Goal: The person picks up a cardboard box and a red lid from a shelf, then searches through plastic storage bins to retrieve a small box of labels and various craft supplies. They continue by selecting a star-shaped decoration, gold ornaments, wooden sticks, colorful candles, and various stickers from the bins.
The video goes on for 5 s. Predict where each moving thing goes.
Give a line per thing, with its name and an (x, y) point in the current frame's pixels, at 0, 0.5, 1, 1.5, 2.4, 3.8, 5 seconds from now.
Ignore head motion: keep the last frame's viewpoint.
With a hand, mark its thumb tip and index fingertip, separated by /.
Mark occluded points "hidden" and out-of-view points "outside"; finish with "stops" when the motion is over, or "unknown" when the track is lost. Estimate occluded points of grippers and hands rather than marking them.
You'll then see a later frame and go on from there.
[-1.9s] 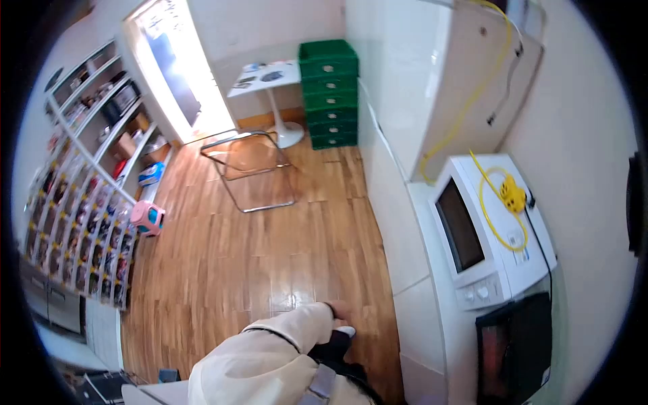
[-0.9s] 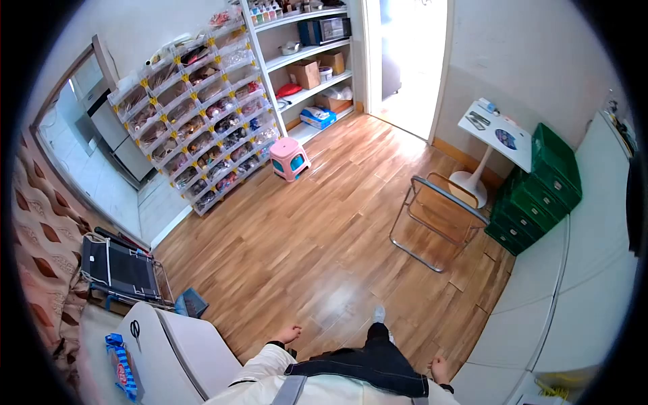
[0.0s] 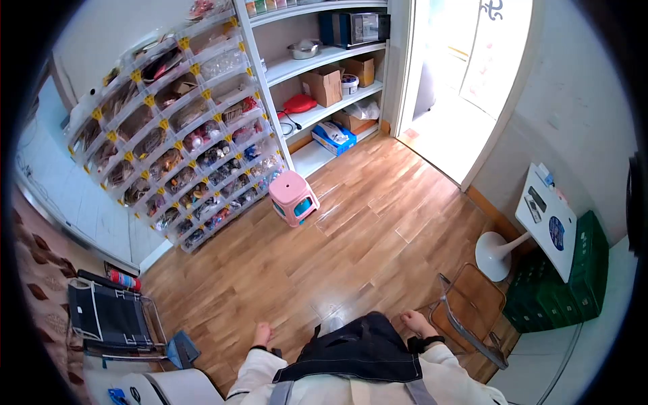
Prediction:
open cardboard box of wrapped figurines: (322, 86) (322, 86) (322, 86) (331, 85) (346, 83) (323, 194) (287, 174)
red lid: (299, 103) (299, 103) (299, 103) (299, 103) (299, 103) (363, 191) (298, 104)
left hand: (269, 321)/(272, 325) (296, 231)/(298, 233) (296, 121)/(291, 121) (320, 78)/(317, 85) (341, 92)/(341, 96) (347, 189)/(347, 196) (308, 182)/(307, 186)
right hand: (402, 314)/(402, 314) (410, 295)/(407, 300) (423, 186)/(422, 189) (417, 193)/(415, 196) (399, 108)/(400, 108) (368, 186)/(373, 177) (306, 106)/(304, 101)

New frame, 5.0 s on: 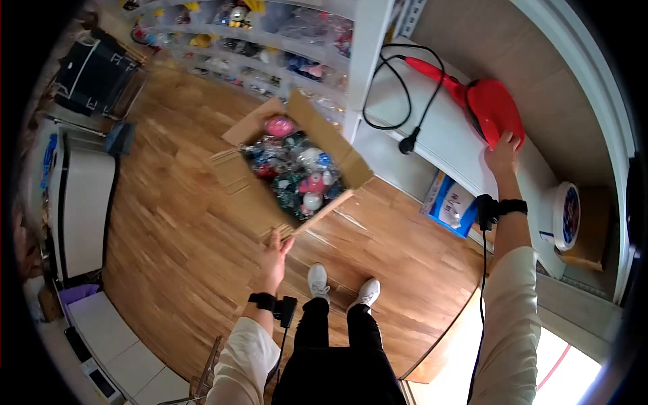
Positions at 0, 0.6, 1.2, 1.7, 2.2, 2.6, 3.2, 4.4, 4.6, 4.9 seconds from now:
open cardboard box of wrapped figurines: (292, 167) (303, 160) stops
left hand: (273, 231)/(276, 224) (259, 255)/(265, 245) unknown
right hand: (495, 141)/(507, 129) (429, 323)/(425, 325) (316, 247)/(318, 251) unknown

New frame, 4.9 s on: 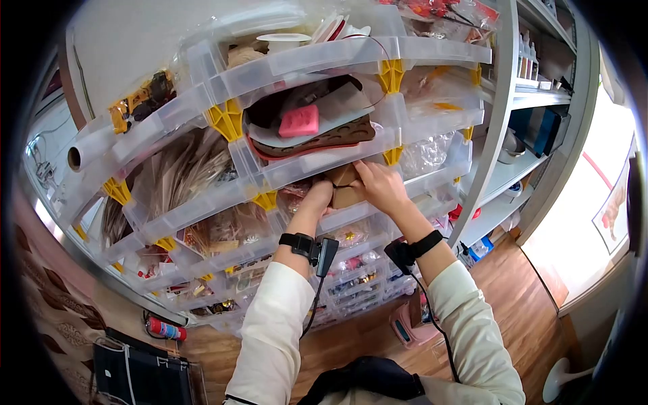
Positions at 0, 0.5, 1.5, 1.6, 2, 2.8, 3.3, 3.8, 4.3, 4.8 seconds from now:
small cardboard box of labels: (344, 185) (349, 195) (411, 318) (426, 333) (501, 339) (535, 266) (530, 198) (509, 163) (503, 162) (502, 156)
left hand: (332, 174)/(336, 173) (347, 202)/(342, 194) (367, 353)/(388, 314) (379, 365)/(403, 327) (457, 366)/(471, 331) (510, 309)/(502, 280) (491, 263)/(487, 258) (417, 350)/(414, 347) (412, 378)/(411, 372) outside
right hand: (355, 180)/(357, 159) (374, 209)/(366, 190) (467, 365)/(471, 355) (458, 374)/(453, 365) (509, 377)/(497, 365) (534, 306)/(522, 305) (534, 228)/(527, 226) (514, 176)/(507, 179) (500, 181)/(508, 175) (485, 261)/(482, 258)

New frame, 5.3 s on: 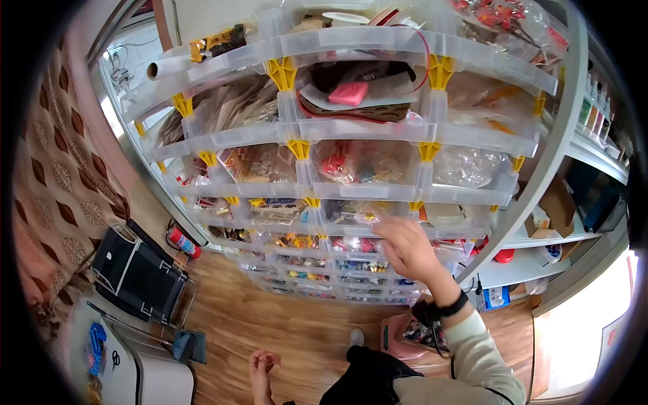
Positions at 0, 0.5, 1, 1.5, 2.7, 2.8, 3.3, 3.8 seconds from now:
clear bag of red decorations: (336, 162) (365, 172) (379, 173) (386, 169) hidden hidden hidden hidden
left hand: (262, 353)/(263, 348) (257, 285)/(259, 284) (266, 234)/(272, 232) (247, 245)/(252, 244) (248, 257)/(253, 259) (245, 259)/(251, 260) (253, 254)/(259, 255) (244, 261)/(249, 262)
right hand: (389, 239)/(380, 226) (356, 175)/(369, 159) (378, 179)/(395, 152) (383, 164)/(389, 146) (364, 152)/(367, 145) (372, 153)/(373, 146) (357, 166)/(351, 149) (348, 173)/(345, 157)

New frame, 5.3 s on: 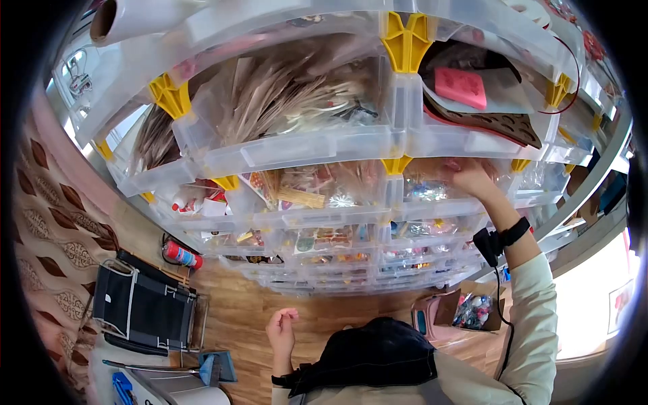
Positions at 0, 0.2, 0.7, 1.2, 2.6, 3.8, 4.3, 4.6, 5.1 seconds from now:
clear bag with star decoration: hidden hidden hidden hidden (349, 180) (336, 185) (304, 193) (454, 234) (474, 220)
left hand: (286, 310)/(293, 308) (290, 307)/(296, 305) (303, 301)/(309, 300) (303, 305)/(310, 304) (276, 244)/(274, 227) (318, 176)/(326, 170) (328, 193)/(325, 185) (333, 192)/(336, 179) (333, 191)/(335, 177)
right hand: (443, 167)/(445, 153) (441, 180)/(443, 155) (407, 192)/(400, 185) (441, 169)/(436, 152) (362, 227)/(368, 180) (325, 165)/(342, 145) (348, 218)/(339, 183) (491, 260)/(492, 245) (512, 233)/(509, 231)

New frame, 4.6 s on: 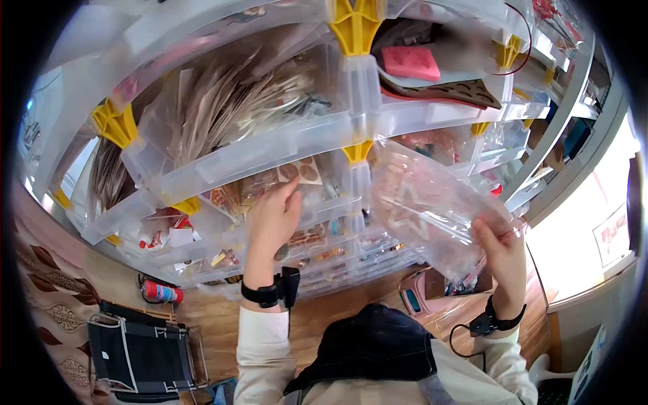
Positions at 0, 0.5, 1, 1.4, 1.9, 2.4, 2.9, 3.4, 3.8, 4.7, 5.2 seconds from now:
clear bag with star decoration: (430, 208) (445, 190) (394, 154) hidden hidden hidden hidden hidden hidden hidden hidden
packet of gold ornaments: (301, 172) (301, 172) (301, 172) (301, 172) (301, 172) (301, 173) (302, 175) (302, 176) (307, 189) (369, 160) hidden
left hand: (298, 193)/(298, 179) (297, 192)/(296, 178) (301, 191)/(300, 177) (304, 192)/(297, 169) (302, 195)/(284, 165) (231, 234)/(226, 213) (238, 228)/(241, 214) stops
right hand: (474, 225)/(471, 210) (486, 195)/(483, 193) (369, 149)/(369, 146) (367, 161)/(360, 156) (388, 195)/(380, 181) (296, 188)/(306, 160) (269, 160)/(276, 151) (302, 160)/(302, 152) (328, 186)/(321, 176) (379, 146)/(375, 135) (373, 160)/(371, 144)

